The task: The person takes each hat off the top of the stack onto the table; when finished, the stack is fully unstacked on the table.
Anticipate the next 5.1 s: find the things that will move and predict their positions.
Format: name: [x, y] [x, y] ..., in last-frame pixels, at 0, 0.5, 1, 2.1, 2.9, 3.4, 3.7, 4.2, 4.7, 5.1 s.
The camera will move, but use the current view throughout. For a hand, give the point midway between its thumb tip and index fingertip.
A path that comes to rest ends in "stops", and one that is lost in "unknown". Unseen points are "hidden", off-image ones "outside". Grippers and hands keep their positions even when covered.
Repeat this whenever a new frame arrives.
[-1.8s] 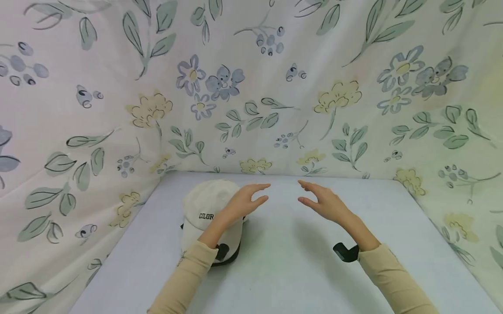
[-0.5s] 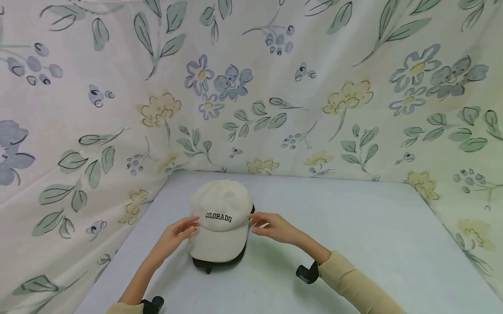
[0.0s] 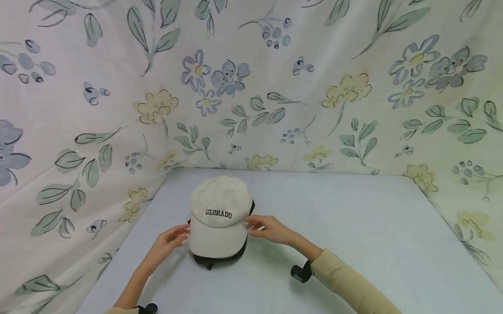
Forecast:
white COLORADO cap: [219, 216] [220, 216] [221, 214] [226, 201] [272, 177] [314, 172] [337, 173] [366, 179] [388, 191] [397, 199]
left hand: [186, 232] [190, 233] [193, 233] [198, 218] [243, 188] [287, 182] [309, 184] [337, 190] [359, 202] [372, 213]
right hand: [244, 228] [244, 232] [242, 228] [250, 213] [297, 190] [341, 184] [366, 186] [398, 192] [421, 204] [433, 214]

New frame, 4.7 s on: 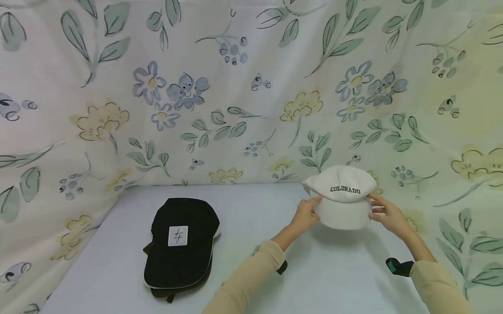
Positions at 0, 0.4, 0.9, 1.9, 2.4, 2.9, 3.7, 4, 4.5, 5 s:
white COLORADO cap: [343, 196] [351, 204] [353, 211] [353, 216] stops
left hand: [319, 208] [331, 218] [336, 229] [343, 241] [329, 228] [298, 214] [250, 218] [221, 223] [183, 231] [146, 247]
right hand: [370, 206] [380, 214] [381, 224] [380, 228] [377, 222] [351, 217] [285, 215] [260, 223] [231, 237] [212, 254]

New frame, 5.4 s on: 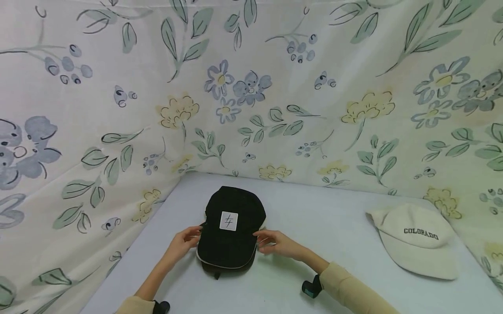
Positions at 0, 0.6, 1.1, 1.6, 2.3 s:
black cap with white label: [230, 227] [232, 226] [233, 220] [242, 205] [290, 191]
left hand: [199, 234] [204, 235] [207, 230] [216, 214] [262, 197]
right hand: [256, 245] [255, 242] [257, 236] [267, 218] [316, 206]

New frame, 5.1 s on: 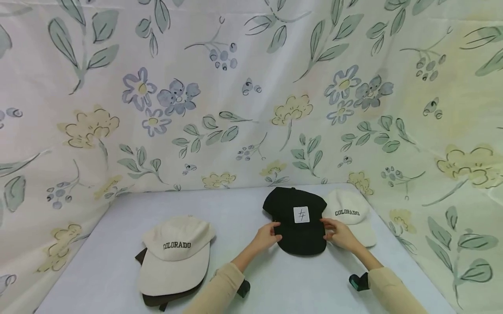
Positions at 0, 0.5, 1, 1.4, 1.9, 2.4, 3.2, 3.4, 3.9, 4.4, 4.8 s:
white COLORADO cap: [177, 253] [177, 253] [177, 253] [177, 253] [177, 253] [177, 253] [175, 252] [175, 250] [177, 240] [192, 225] [223, 214]
left hand: [280, 231] [269, 221] [227, 222] [192, 236] [151, 252] [132, 267] [140, 274] [141, 271] [144, 259] [161, 244] [193, 229]
right hand: [323, 230] [315, 218] [296, 218] [264, 226] [229, 239] [213, 257] [200, 264] [199, 261] [203, 249] [220, 235] [248, 225]

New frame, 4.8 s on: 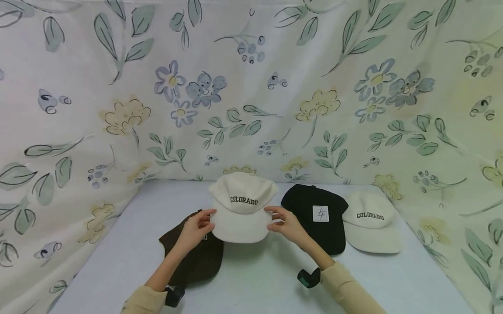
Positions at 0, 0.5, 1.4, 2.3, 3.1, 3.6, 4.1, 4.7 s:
white COLORADO cap: [242, 207] [267, 209] [264, 217] stops
left hand: [214, 219] [239, 220] [240, 231] [239, 230] [205, 232] [169, 248] [147, 266] [159, 268]
right hand: [266, 219] [288, 221] [285, 229] [289, 228] [280, 217] [240, 232] [223, 251] [220, 258]

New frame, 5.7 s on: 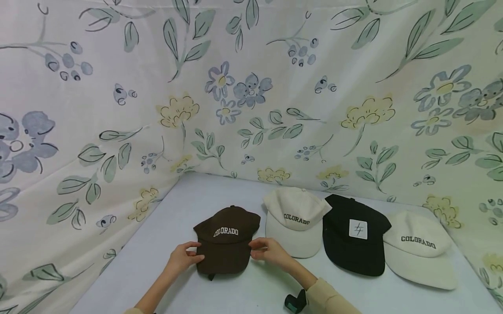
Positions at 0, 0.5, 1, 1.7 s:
brown COLORADO cap: [226, 239] [225, 233] [232, 222] [235, 216]
left hand: [200, 254] [200, 248] [209, 233] [212, 225]
right hand: [249, 252] [247, 248] [251, 238] [250, 234]

